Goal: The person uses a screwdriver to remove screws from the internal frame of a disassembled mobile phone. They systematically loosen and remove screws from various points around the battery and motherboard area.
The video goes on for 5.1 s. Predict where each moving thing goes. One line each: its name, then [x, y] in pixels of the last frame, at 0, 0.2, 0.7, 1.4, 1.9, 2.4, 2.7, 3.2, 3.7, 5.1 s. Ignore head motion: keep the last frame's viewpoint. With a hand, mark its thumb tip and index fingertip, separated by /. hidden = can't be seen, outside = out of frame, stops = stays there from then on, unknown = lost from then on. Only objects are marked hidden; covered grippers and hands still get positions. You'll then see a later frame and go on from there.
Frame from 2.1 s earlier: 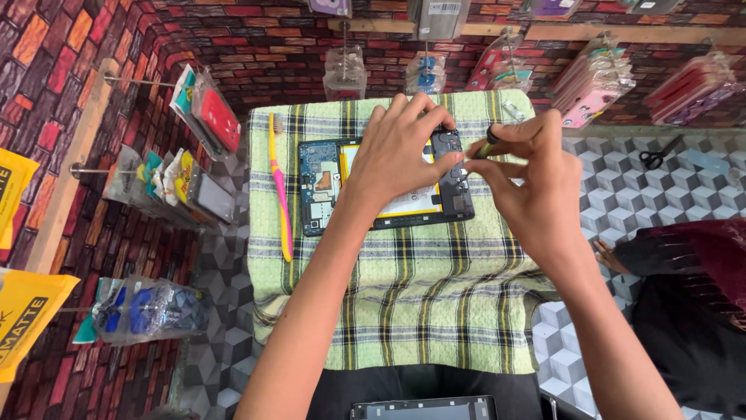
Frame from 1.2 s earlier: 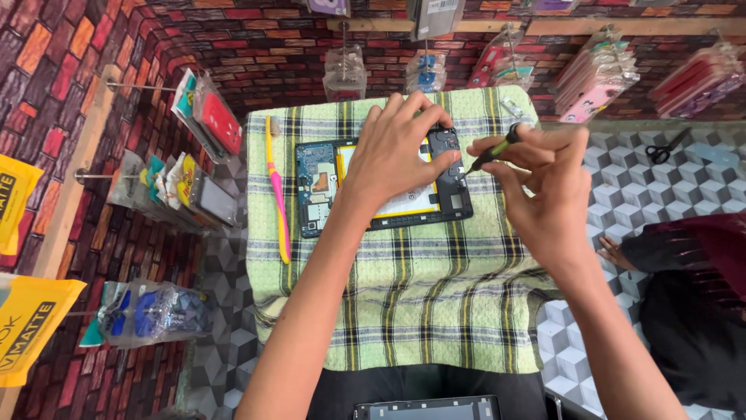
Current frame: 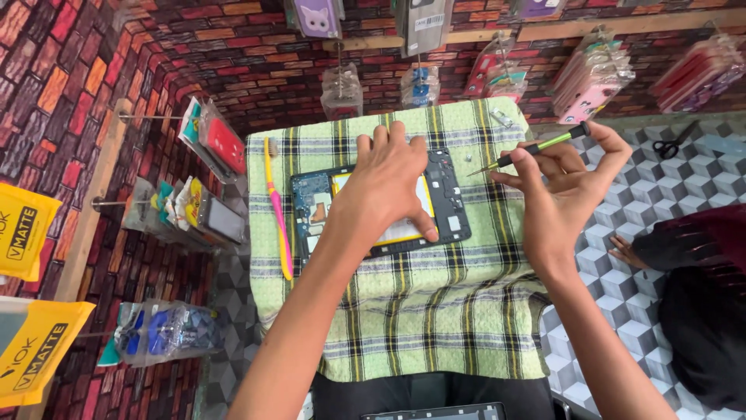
opened tablet with exposed battery: [380, 205] [383, 202] [352, 189] [379, 190] [393, 196] [392, 198] [393, 195] [391, 197] [388, 196] [384, 194]
green and black screwdriver: [535, 148] [544, 145] [565, 139] [558, 141] [536, 149] [555, 147] [555, 145] [534, 145] [521, 149] [498, 172]
left hand: [430, 241]/[412, 164] [443, 220]/[426, 155] [313, 146]/[282, 85] [348, 207]/[308, 182] [395, 235]/[325, 201] [430, 257]/[392, 134] [429, 253]/[395, 144] [453, 236]/[403, 158] [451, 236]/[401, 158] [446, 239]/[397, 157]
right hand: [519, 152]/[580, 134] [532, 148]/[596, 132] [550, 145]/[620, 126] [546, 148]/[612, 124] [520, 155]/[583, 132] [539, 154]/[609, 136] [532, 158]/[609, 129] [517, 157]/[576, 147] [505, 160]/[560, 150] [483, 185]/[530, 155]

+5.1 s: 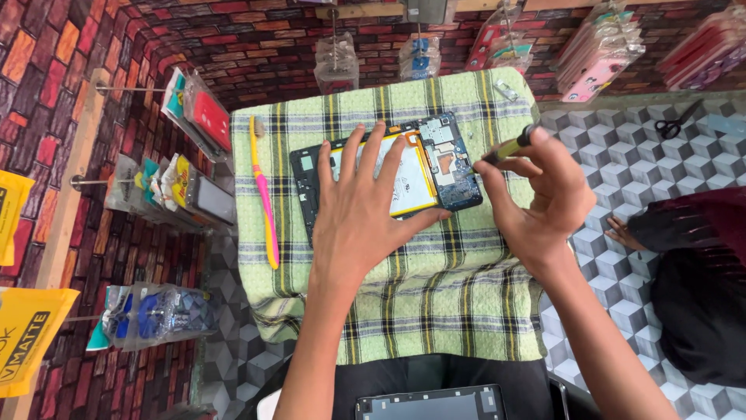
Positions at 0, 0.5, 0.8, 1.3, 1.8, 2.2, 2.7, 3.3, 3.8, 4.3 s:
green and black screwdriver: [504, 150] [482, 150] [480, 151] [467, 157] [469, 151] [459, 148] [486, 134] [490, 143] [486, 141] [481, 148]
left hand: [448, 221]/[397, 136] [449, 220]/[397, 135] [448, 221]/[397, 136] [447, 221]/[396, 135] [440, 221]/[440, 177] [423, 174]/[430, 162] [432, 160]/[438, 138] [450, 163]/[448, 132] stops
right hand: [486, 165]/[539, 131] [469, 169]/[517, 125] [471, 171]/[515, 129] [455, 179]/[488, 131] [454, 160]/[487, 117] [438, 163]/[475, 118] [463, 156]/[514, 107] [480, 175]/[521, 122] [478, 167]/[515, 121] [470, 170]/[512, 129]

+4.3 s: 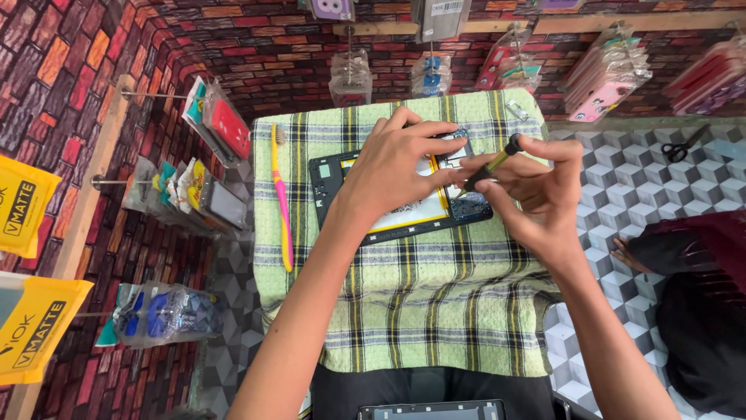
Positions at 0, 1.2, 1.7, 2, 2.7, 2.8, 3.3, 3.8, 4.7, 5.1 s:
green and black screwdriver: [492, 166] [500, 169] [495, 170] [486, 173] [469, 174] [483, 165] [470, 165] [561, 128] [538, 126] [536, 128]
right hand: [480, 186]/[523, 149] [477, 181]/[534, 146] [474, 184]/[529, 144] [474, 191]/[515, 154] [467, 192]/[486, 150] [468, 182]/[508, 138] [475, 187]/[497, 146] [533, 142]/[601, 116] [516, 138]/[581, 118] [514, 138]/[576, 117]

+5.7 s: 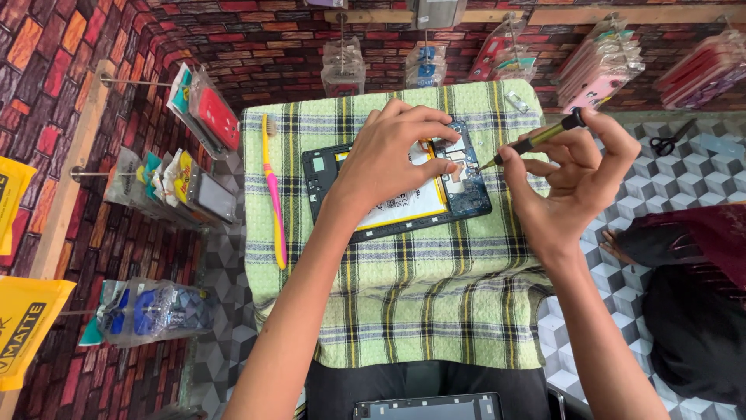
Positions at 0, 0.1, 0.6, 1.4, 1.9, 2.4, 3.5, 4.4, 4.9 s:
green and black screwdriver: [534, 140] [534, 141] [525, 139] [519, 145] [519, 142] [485, 130] [515, 142] [499, 132] [495, 124]
right hand: [512, 149]/[585, 123] [512, 152]/[583, 128] [506, 153]/[572, 123] [499, 154]/[560, 126] [495, 148]/[557, 111] [482, 151]/[505, 107] [499, 147]/[556, 110] [502, 149]/[534, 119] [481, 140]/[521, 103]

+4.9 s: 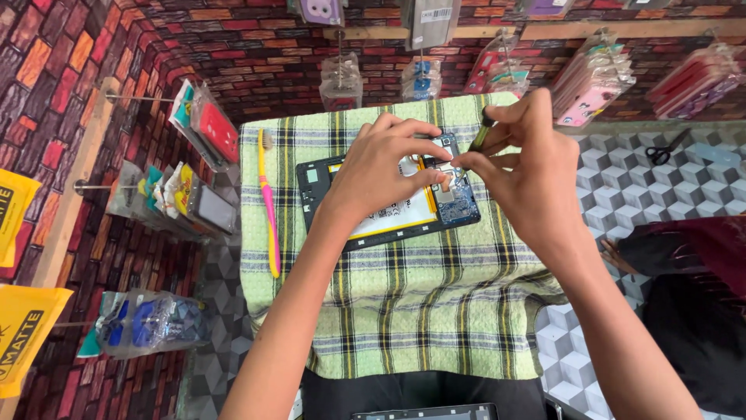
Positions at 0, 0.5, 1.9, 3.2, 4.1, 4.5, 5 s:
green and black screwdriver: [479, 138] [478, 144] [533, 136] [538, 184] stops
left hand: [446, 186]/[444, 162] [444, 184]/[444, 160] [444, 183]/[446, 162] [445, 182]/[446, 161] [448, 180]/[447, 160] [445, 185]/[458, 178] [448, 204]/[477, 216]
right hand: [467, 153]/[503, 118] [477, 157]/[505, 119] [519, 146]/[581, 138] [535, 186]/[585, 160] stops

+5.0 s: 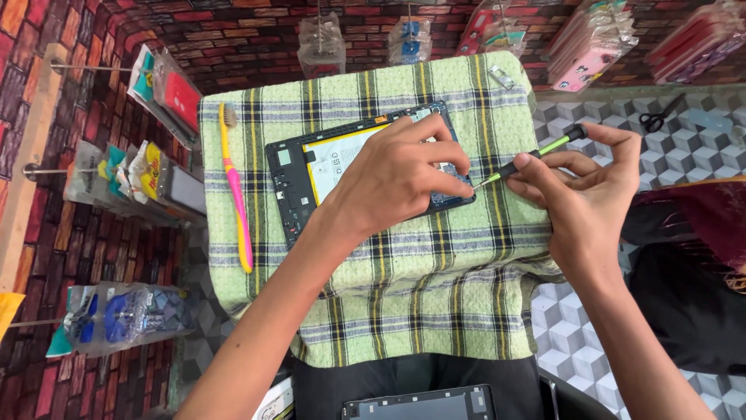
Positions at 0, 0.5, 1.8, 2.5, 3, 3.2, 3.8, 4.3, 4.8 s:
green and black screwdriver: [532, 157] [531, 158] [561, 174] [551, 177] [514, 161] [519, 157] [516, 159] [511, 160] [502, 160]
left hand: [435, 184]/[467, 196] [432, 176]/[459, 192] [431, 177]/[464, 186] [429, 177]/[464, 188] [426, 174]/[464, 184] stops
right hand: [527, 159]/[584, 131] [528, 161]/[584, 131] [553, 175]/[625, 166] [534, 180]/[605, 170] [511, 172]/[561, 133] [520, 167]/[577, 126] [513, 171]/[569, 131] [511, 170]/[559, 131] [482, 178]/[542, 138]

